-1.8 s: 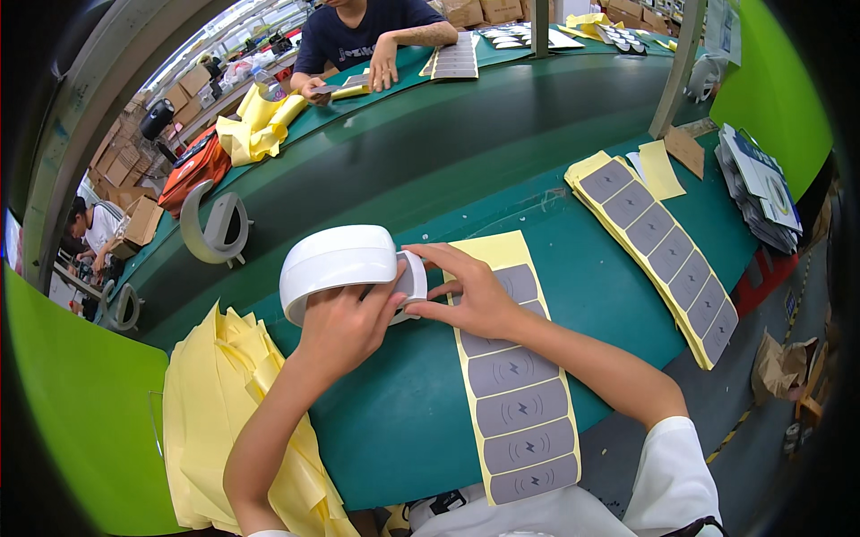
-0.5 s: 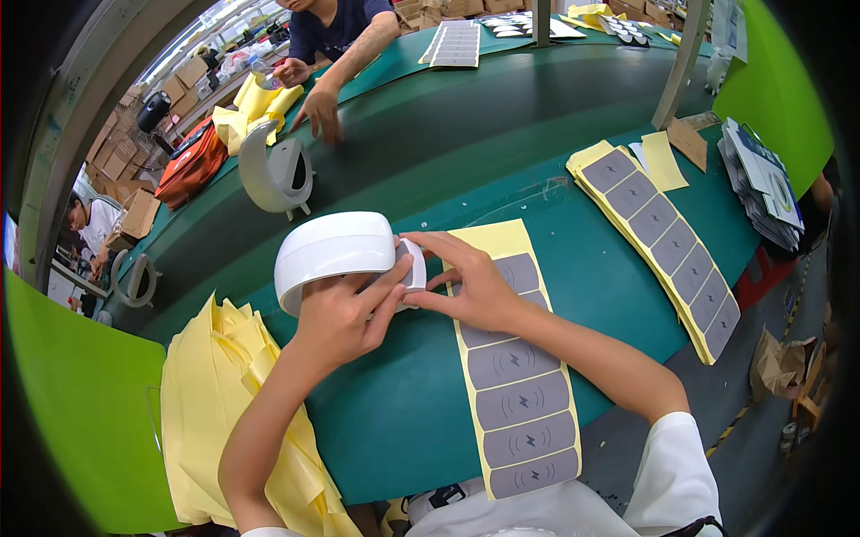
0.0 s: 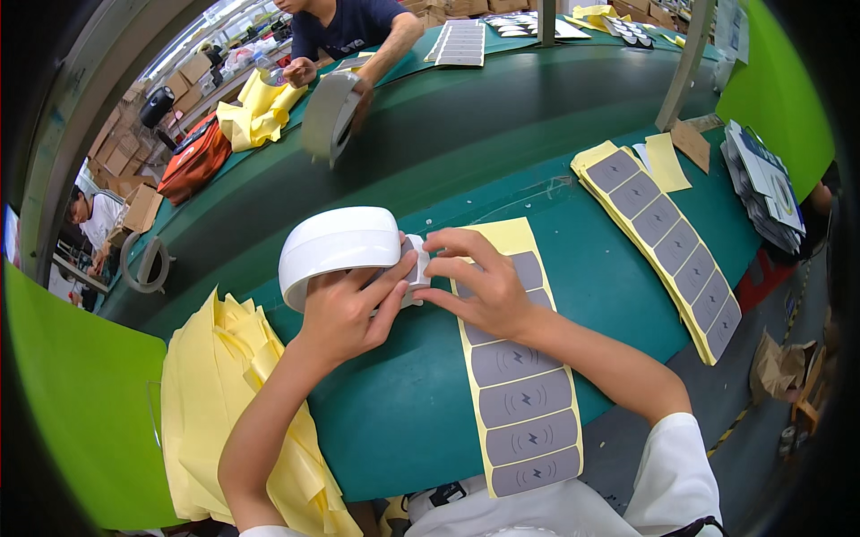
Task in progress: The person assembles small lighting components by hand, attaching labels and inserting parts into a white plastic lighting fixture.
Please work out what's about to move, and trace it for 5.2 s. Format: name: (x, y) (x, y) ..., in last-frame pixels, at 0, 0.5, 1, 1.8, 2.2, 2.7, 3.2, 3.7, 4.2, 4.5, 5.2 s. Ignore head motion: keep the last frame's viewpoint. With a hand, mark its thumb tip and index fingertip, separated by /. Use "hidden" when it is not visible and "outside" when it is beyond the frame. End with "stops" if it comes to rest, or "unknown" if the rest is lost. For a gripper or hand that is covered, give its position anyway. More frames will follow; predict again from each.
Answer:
white G-shaped lamp: (349, 258) (348, 256) (343, 259) (332, 271) (323, 274) (319, 274) (314, 279) (347, 220) (411, 121) (635, 60) (635, 60)
gray charging label: (404, 264) (404, 264) (401, 266) (360, 279) (363, 278) (367, 276) (367, 274) (380, 213) (422, 126) (439, 121) (439, 121)
gray charging label: (523, 271) (523, 271) (523, 271) (523, 271) (523, 271) (523, 271) (523, 271) (523, 271) (523, 271) (523, 271) (499, 281)
left hand: (392, 285)/(413, 254) (387, 290)/(411, 254) (381, 294)/(400, 250) (403, 323)/(377, 256) (360, 326)/(326, 266) (342, 320)/(319, 265) (365, 318)/(331, 255) (375, 266)/(340, 199) (411, 173)/(387, 124) (435, 187)/(421, 150) (460, 234)/(452, 225)
right hand: (420, 292)/(428, 254) (423, 291)/(421, 274) (430, 287)/(424, 277) (429, 289)/(422, 275) (430, 287)/(422, 275) (427, 285)/(421, 274) (435, 285)/(422, 269) (494, 217)/(492, 213) (447, 276)/(465, 258) (446, 270)/(463, 256) (448, 267)/(461, 252)

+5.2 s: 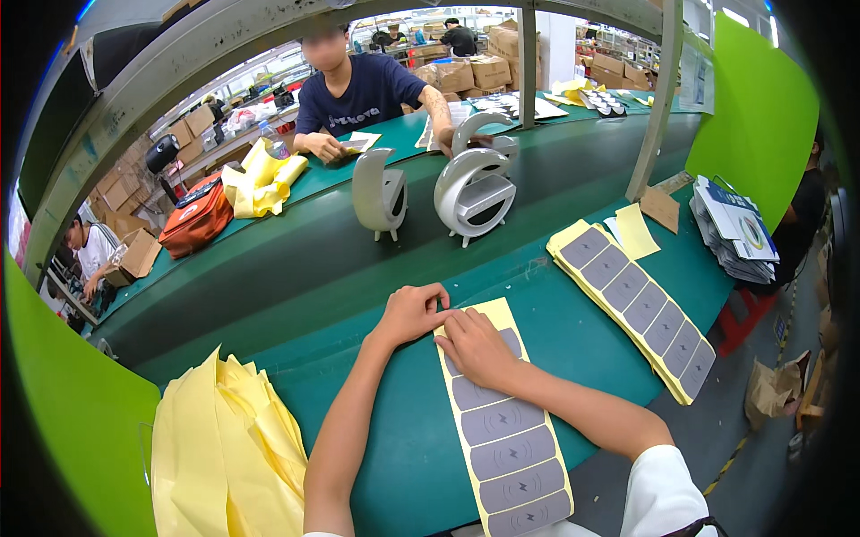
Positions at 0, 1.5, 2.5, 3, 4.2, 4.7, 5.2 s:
gray charging label: (482, 352) (468, 269) (449, 279) (459, 306) (460, 278) (456, 289) (468, 286)
left hand: (448, 313)/(441, 305) (444, 278)/(446, 267) (432, 276)/(445, 285) (453, 298)/(458, 307) (450, 292)/(449, 272) (471, 297)/(468, 270) (477, 295)/(469, 265)
right hand: (438, 342)/(449, 329) (532, 239)/(484, 254) (494, 257)/(495, 256) (478, 319)/(470, 270) (479, 279)/(485, 259) (485, 285)/(491, 255) (476, 299)/(486, 256)

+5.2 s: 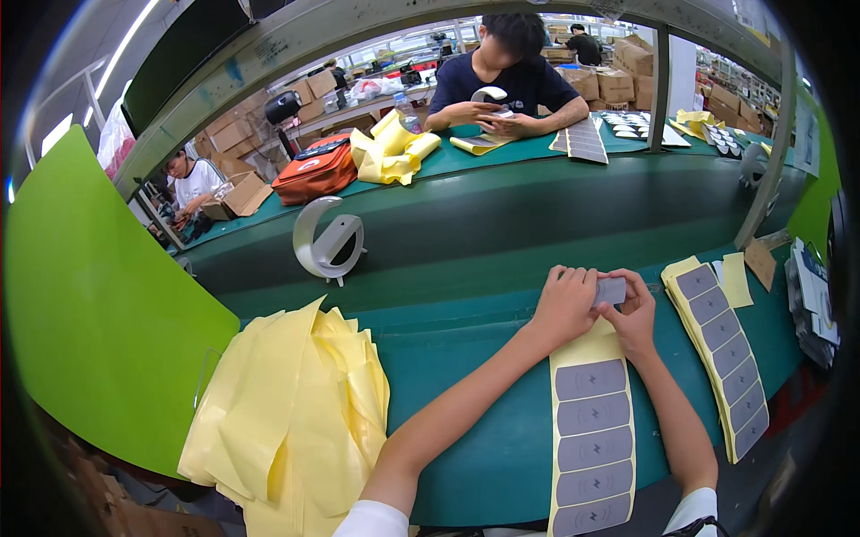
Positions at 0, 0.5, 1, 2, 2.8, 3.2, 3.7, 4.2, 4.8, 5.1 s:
white G-shaped lamp: (328, 240) (371, 243) (511, 281) (516, 343) (526, 335) stops
gray charging label: (605, 291) (359, 198) (393, 240) (490, 449) (510, 349) stops
left hand: (594, 305)/(594, 274) (381, 222)/(352, 204) (432, 280)/(401, 252) (504, 475)/(498, 412) (513, 371)/(528, 340) (511, 362)/(528, 333) stops
right hand: (594, 308)/(611, 269) (610, 288)/(612, 260) (585, 318)/(588, 283) (536, 375)/(538, 323) (534, 377)/(536, 324) (534, 378)/(535, 324) (533, 379)/(534, 322) (533, 379)/(535, 323) (533, 378)/(535, 324) (533, 378)/(534, 334)

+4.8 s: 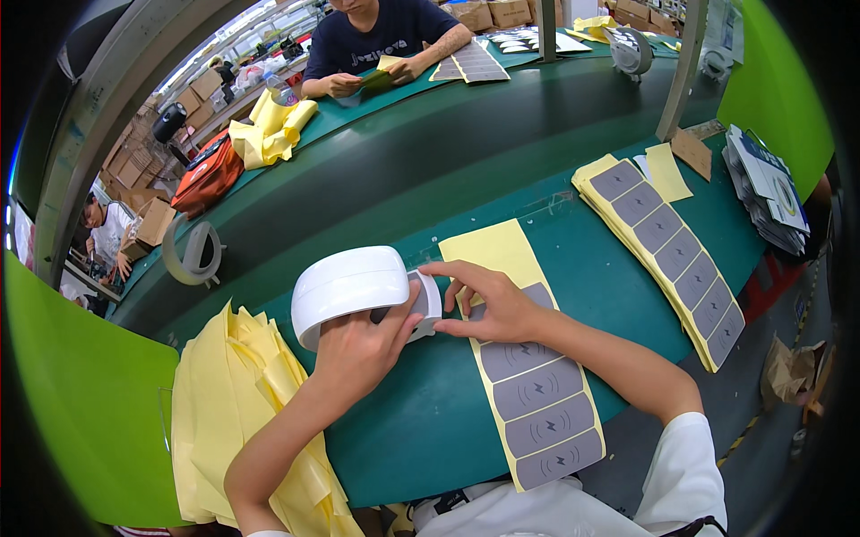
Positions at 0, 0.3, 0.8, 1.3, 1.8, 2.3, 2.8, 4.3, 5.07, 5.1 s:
white G-shaped lamp: (360, 293) (359, 293) (359, 294) (359, 293) (359, 294) (360, 296) (360, 298) (356, 287) (357, 247) (357, 235)
gray charging label: (400, 306) (401, 306) (401, 306) (401, 306) (404, 308) (399, 310) (385, 315) (393, 306) (381, 249) (381, 236)
left hand: (411, 318)/(417, 284) (410, 320)/(415, 284) (407, 323)/(417, 284) (408, 327)/(418, 285) (410, 331)/(417, 286) (407, 333)/(394, 296) (391, 361)/(386, 324) (395, 339)/(376, 285) (379, 299)/(373, 241) (379, 285)/(371, 227)
right hand: (438, 330)/(423, 270) (437, 330)/(424, 282) (438, 328)/(422, 298) (440, 328)/(422, 316) (444, 324)/(424, 314) (447, 323)/(427, 314) (448, 322)/(429, 311) (437, 331)/(417, 317) (481, 244)/(476, 236) (486, 238)/(481, 230)

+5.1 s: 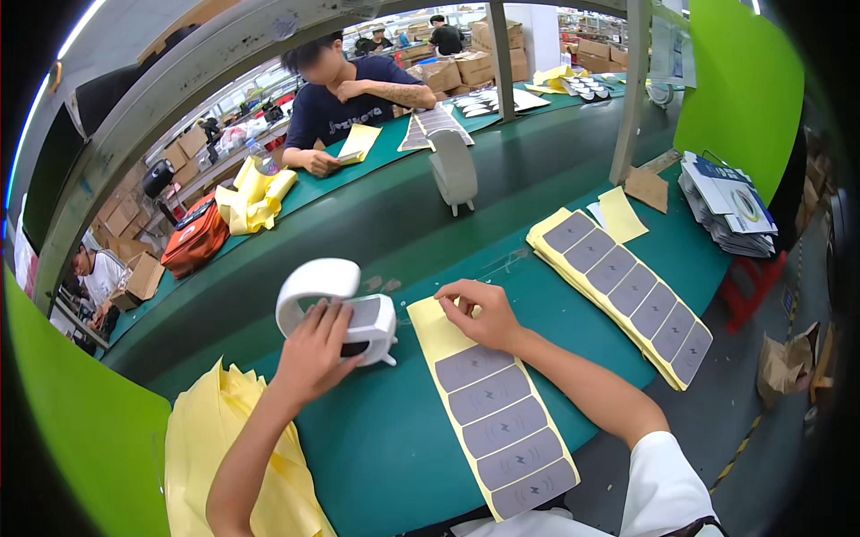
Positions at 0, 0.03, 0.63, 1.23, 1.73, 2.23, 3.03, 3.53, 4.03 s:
white G-shaped lamp: (335, 311) (334, 301) (335, 231) (375, 215) (375, 215) (436, 186) (566, 137) stops
white G-shaped lamp: (453, 170) (453, 170) (453, 170) (516, 144) (407, 255) (346, 289) (364, 303) (349, 317) (349, 317)
gray charging label: (356, 313) (356, 301) (349, 222) (379, 213) (414, 195) (450, 178) (486, 163) hidden hidden
left hand: (357, 357)/(349, 306) (357, 345)/(346, 293) (355, 255)/(341, 221) (412, 276)/(412, 266) (387, 295)/(369, 235) (334, 326)/(327, 290) (353, 346)/(334, 291) (258, 298)/(265, 263) (426, 440)/(404, 428)
right hand: (444, 305)/(439, 297) (448, 299)/(444, 292) (474, 260)/(474, 257) (519, 162)/(549, 150) (463, 266)/(462, 221) (448, 214)/(436, 191) (443, 382)/(445, 354) (446, 388)/(447, 353) (447, 386)/(452, 354)

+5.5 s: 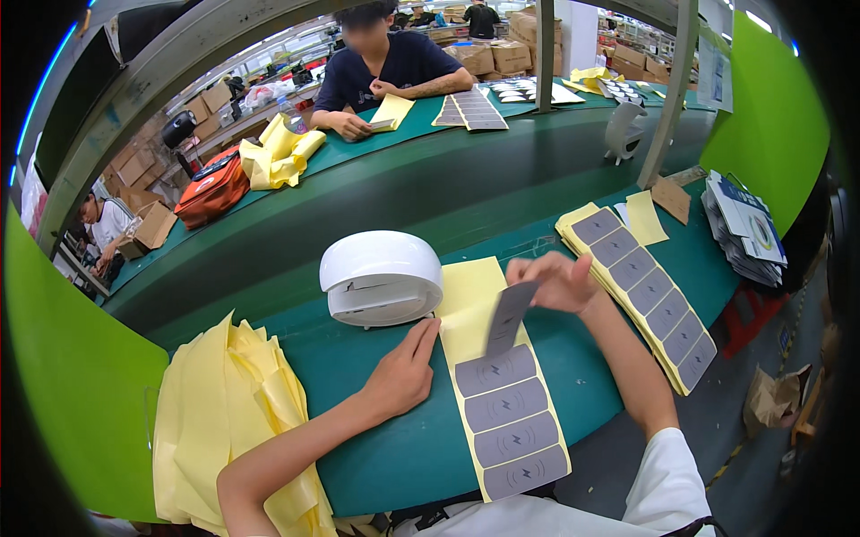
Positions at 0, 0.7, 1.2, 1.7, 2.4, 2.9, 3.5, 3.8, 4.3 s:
gray charging label: (509, 318) (476, 360) (468, 351) (435, 333) (377, 327) (384, 288) (391, 287) stops
left hand: (427, 362)/(439, 326) (382, 320)/(381, 283) (385, 316)/(379, 281) (412, 359)/(404, 317) (380, 352)/(389, 326) (379, 305)/(400, 278) (381, 304)/(404, 279) stops
right hand: (605, 257)/(529, 287) (569, 306)/(490, 335) (558, 305)/(480, 334) (550, 314)/(453, 325) (476, 309)/(473, 308) (471, 306)/(471, 305) (464, 329)/(436, 305) (463, 329)/(435, 302) (443, 301)/(421, 285)

